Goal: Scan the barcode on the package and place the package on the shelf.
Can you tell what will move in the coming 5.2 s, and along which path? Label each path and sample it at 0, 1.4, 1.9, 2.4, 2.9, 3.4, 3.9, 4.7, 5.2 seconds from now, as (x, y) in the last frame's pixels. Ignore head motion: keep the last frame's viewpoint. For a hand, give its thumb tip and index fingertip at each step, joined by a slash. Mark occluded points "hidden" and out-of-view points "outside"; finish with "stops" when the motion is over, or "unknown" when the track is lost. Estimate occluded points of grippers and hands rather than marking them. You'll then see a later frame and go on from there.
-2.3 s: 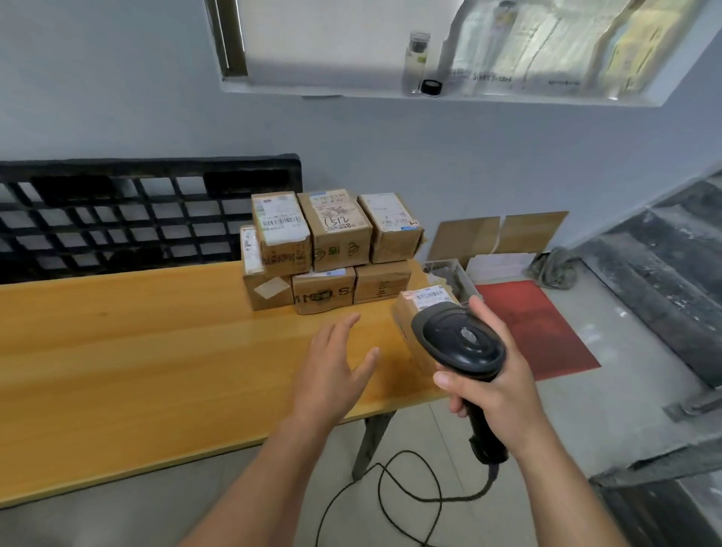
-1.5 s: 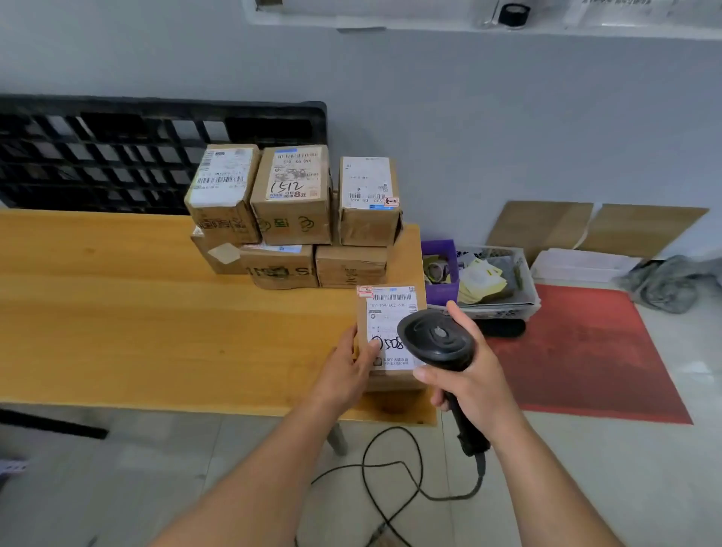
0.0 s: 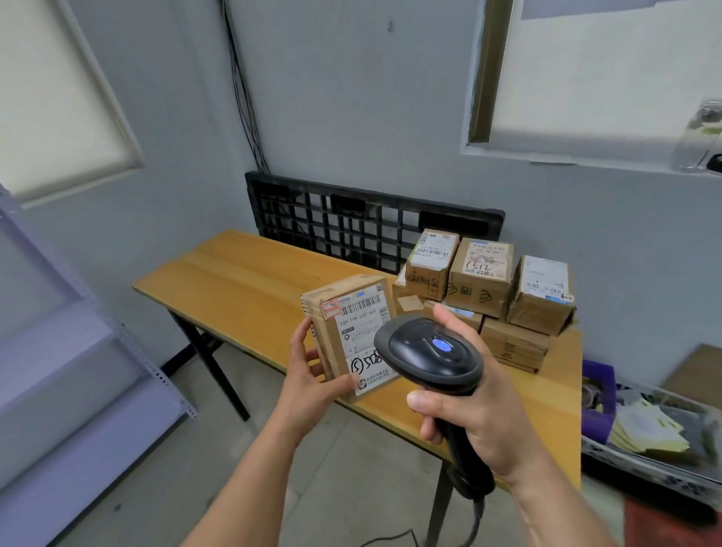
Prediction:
black barcode scanner: (435, 367) outside outside outside outside outside outside outside outside
cardboard box marked 5082: (353, 336) outside outside outside outside outside outside outside hidden
left hand: (359, 380)/(314, 314) outside outside outside outside outside outside outside outside
right hand: (405, 406)/(430, 304) outside outside outside outside outside outside outside outside

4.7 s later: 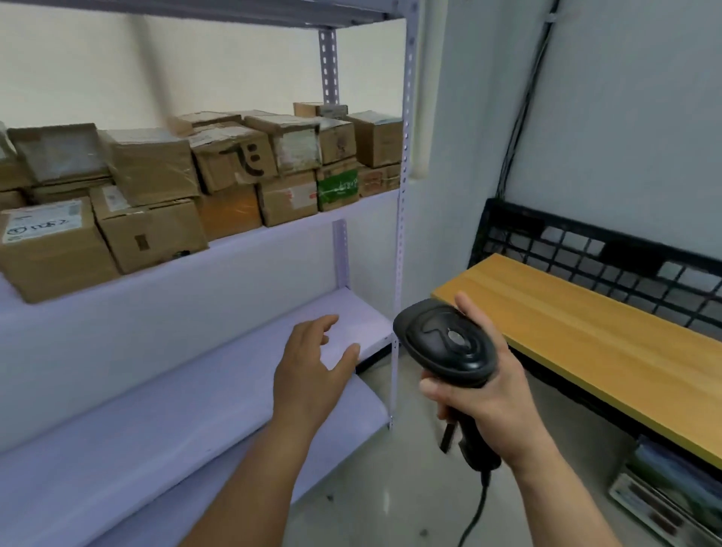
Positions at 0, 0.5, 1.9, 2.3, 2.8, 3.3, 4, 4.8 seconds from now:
black barcode scanner: (451, 354) outside outside outside outside outside outside outside
left hand: (353, 343)/(339, 313) (588, 384)/(561, 343) outside outside outside outside outside outside
right hand: (420, 391)/(452, 298) outside outside outside outside outside outside outside

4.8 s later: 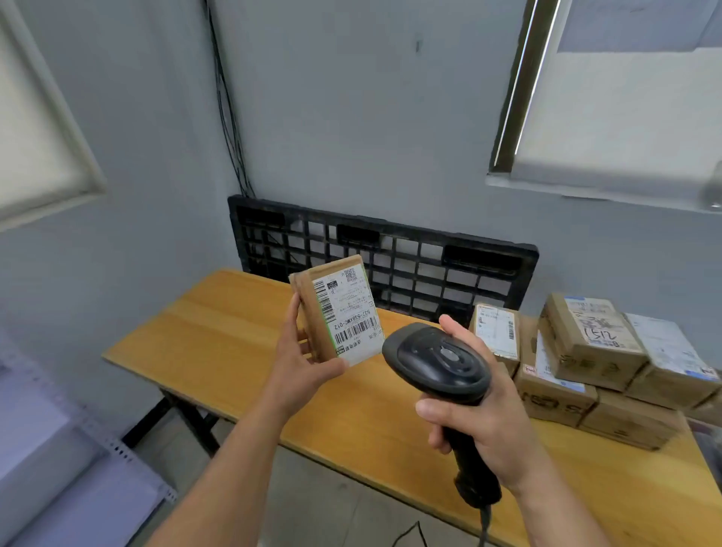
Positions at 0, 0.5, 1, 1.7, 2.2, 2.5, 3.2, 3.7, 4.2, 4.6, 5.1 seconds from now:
black barcode scanner: (443, 376) (305, 463) outside hidden hidden hidden hidden hidden hidden hidden outside
cardboard box with green-edged label: (338, 312) (178, 413) outside hidden hidden hidden hidden hidden hidden hidden hidden
left hand: (349, 365)/(302, 291) (199, 485)/(112, 418) outside unknown
right hand: (413, 416)/(434, 315) (274, 531)/(290, 388) outside unknown

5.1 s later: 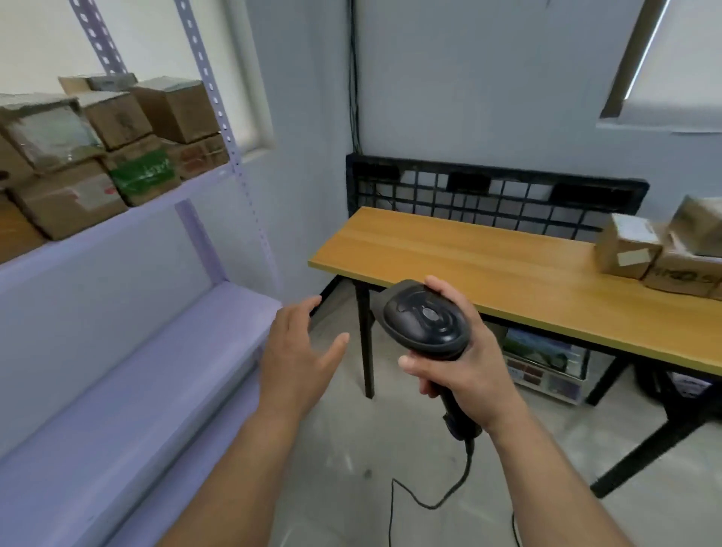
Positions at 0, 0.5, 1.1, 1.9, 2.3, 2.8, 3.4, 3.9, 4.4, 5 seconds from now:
black barcode scanner: (429, 332) (589, 304) (621, 233) outside outside outside outside outside outside outside
cardboard box marked 1512: (699, 226) (699, 226) (699, 226) (699, 226) (717, 223) (711, 229) (665, 192) (604, 184) (602, 185) (590, 188)
left hand: (343, 331)/(319, 295) (481, 302)/(463, 265) (533, 245)/(520, 219) (690, 208)/(669, 192) outside/(704, 191) (721, 221)/(711, 209) (684, 203)/(648, 171) (620, 198)/(588, 164) (620, 201)/(589, 166) (615, 204)/(581, 172)
right hand: (397, 367)/(420, 281) (553, 327)/(589, 261) (589, 249)/(631, 202) outside outside outside outside (707, 168)/outside (721, 164)/outside (717, 180)/outside

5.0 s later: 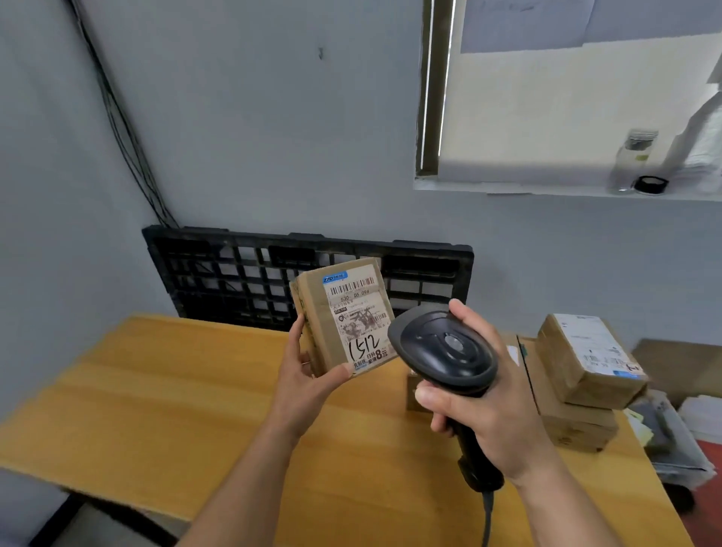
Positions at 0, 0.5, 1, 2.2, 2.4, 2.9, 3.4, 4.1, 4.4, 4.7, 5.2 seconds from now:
black barcode scanner: (449, 362) (310, 427) outside hidden hidden hidden hidden hidden hidden hidden hidden
cardboard box marked 1512: (344, 318) (201, 388) outside hidden hidden hidden hidden hidden hidden hidden hidden
left hand: (351, 369)/(306, 313) (209, 455)/(138, 408) outside unknown
right hand: (415, 404)/(444, 303) (274, 495)/(300, 354) outside unknown

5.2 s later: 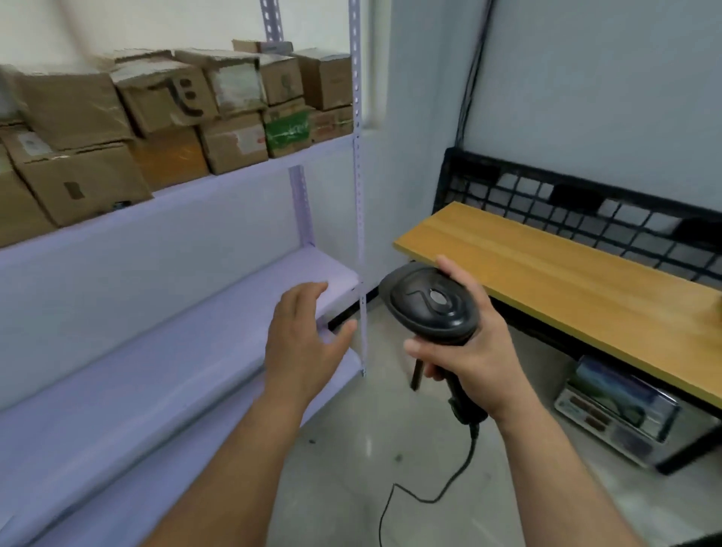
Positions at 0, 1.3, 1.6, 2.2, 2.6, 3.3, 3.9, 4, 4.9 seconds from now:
black barcode scanner: (435, 314) outside outside outside outside outside outside outside outside
small cardboard box with white label: hidden outside outside outside outside outside (698, 242) (685, 236) (642, 213)
left hand: (350, 319)/(327, 284) (658, 266)/(646, 231) (669, 252)/(659, 221) (718, 255)/(703, 228) outside outside (710, 262)/(661, 228) (690, 257)/(649, 220) (648, 239)/(602, 197)
right hand: (405, 347)/(433, 260) (713, 279)/outside (716, 268)/outside outside outside outside outside (718, 253)/outside outside

